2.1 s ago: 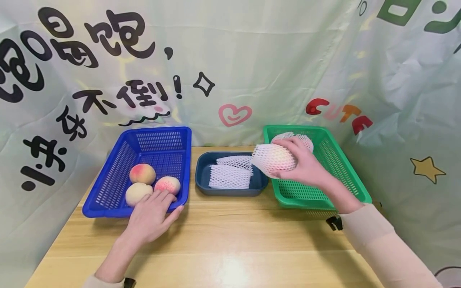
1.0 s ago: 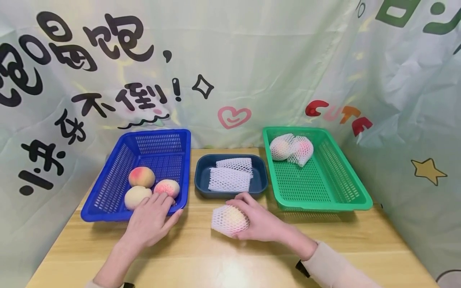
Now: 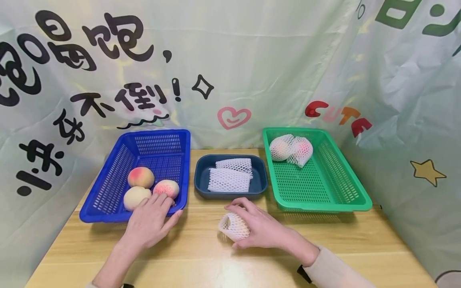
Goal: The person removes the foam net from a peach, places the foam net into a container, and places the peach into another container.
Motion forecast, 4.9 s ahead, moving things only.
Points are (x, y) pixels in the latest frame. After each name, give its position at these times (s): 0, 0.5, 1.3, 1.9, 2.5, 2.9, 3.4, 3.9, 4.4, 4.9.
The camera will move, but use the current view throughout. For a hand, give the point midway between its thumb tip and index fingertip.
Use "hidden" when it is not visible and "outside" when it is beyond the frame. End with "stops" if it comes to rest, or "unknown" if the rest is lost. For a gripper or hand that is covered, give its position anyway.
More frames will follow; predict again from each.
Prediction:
yellow-pink peach: (237, 226) (242, 225) (247, 226) (247, 226) (247, 226) (247, 226) (247, 226) (250, 228) (250, 226) (248, 206)
white foam net: (234, 226) (240, 225) (245, 227) (245, 227) (245, 227) (245, 227) (245, 227) (248, 229) (248, 227) (245, 207)
left hand: (178, 211) (178, 211) (178, 211) (178, 211) (185, 202) (213, 196) (250, 209) (260, 230) (257, 227) (250, 208)
right hand: (232, 229) (235, 220) (284, 202) (312, 208) (312, 208) (313, 208) (312, 208) (312, 208) (313, 208) (311, 198)

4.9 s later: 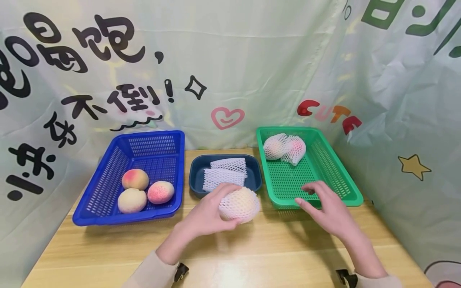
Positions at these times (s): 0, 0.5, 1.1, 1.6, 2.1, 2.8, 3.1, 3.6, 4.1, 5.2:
yellow-pink peach: (242, 205) (237, 184) (228, 179) (234, 179) (236, 177) (227, 184) (223, 183) (217, 182) (213, 180) (166, 168)
white foam net: (239, 206) (231, 185) (223, 181) (227, 179) (229, 178) (222, 186) (220, 185) (220, 183) (223, 183) (226, 172)
left hand: (245, 206) (234, 182) (225, 175) (211, 166) (214, 177) (222, 185) (219, 185) (215, 184) (212, 180) (167, 164)
right hand: (304, 195) (270, 181) (233, 184) (237, 182) (238, 181) (230, 189) (230, 190) (231, 189) (234, 188) (242, 163)

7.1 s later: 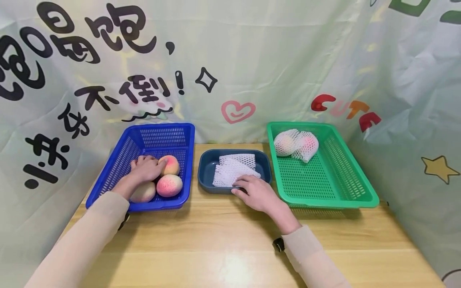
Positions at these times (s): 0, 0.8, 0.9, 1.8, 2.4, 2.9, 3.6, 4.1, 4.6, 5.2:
cream-pink peach: (284, 144) (284, 144) (284, 144) (284, 144) (283, 144) (283, 146) (289, 137) (296, 136) (287, 155) (262, 191)
white foam net: (286, 142) (286, 142) (286, 142) (286, 142) (283, 143) (283, 145) (286, 138) (292, 137) (283, 156) (258, 192)
left hand: (165, 161) (171, 151) (171, 153) (177, 203) (177, 206) stops
right hand: (236, 190) (244, 179) (248, 176) (293, 135) (283, 142) (284, 145) (289, 134) (296, 132) (285, 153) (260, 192)

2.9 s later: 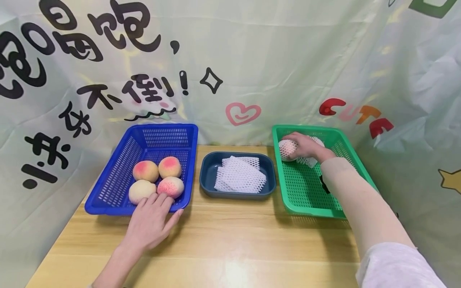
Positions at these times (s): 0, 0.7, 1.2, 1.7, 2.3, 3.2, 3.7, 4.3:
cream-pink peach: (289, 150) (295, 141) (303, 141) (294, 161) (267, 199) (242, 226) (242, 219) (243, 219)
white foam net: (288, 149) (292, 142) (299, 141) (290, 162) (263, 200) (238, 229) (238, 221) (243, 221)
right hand: (289, 149) (296, 138) (303, 137) (292, 158) (265, 199) (240, 224) (245, 216) (273, 204)

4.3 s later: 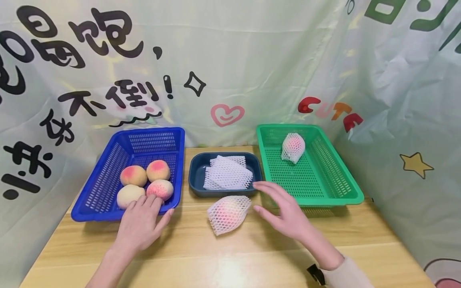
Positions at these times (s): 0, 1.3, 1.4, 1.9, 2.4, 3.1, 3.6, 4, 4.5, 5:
cream-pink peach: (230, 214) (230, 214) (230, 214) (230, 214) (230, 214) (231, 214) (231, 213) (231, 205) (236, 202) (238, 191)
white foam net: (228, 214) (228, 214) (228, 214) (228, 214) (228, 214) (233, 213) (232, 213) (233, 205) (238, 201) (240, 190)
left hand: (168, 212) (176, 200) (182, 198) (222, 198) (239, 205) (237, 214) (235, 213) (236, 207) (242, 204) (244, 194)
right hand: (259, 198) (306, 204) (307, 204) (307, 204) (307, 204) (307, 204) (306, 201) (295, 188) (256, 187) (245, 183)

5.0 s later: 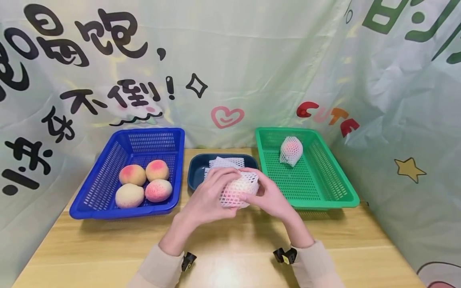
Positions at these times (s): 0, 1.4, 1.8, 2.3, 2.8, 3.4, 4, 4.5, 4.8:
cream-pink peach: (237, 190) (244, 169) (244, 168) (243, 168) (237, 172) (234, 174) (227, 173) (224, 171) (219, 171)
white foam net: (239, 190) (240, 170) (240, 169) (239, 171) (234, 174) (233, 176) (234, 174) (236, 172) (239, 171)
left hand: (243, 194) (217, 166) (225, 170) (229, 175) (233, 178) (232, 179) (229, 177) (225, 173) (221, 173)
right hand: (243, 183) (253, 167) (254, 165) (253, 167) (245, 171) (244, 172) (246, 171) (251, 170) (255, 167)

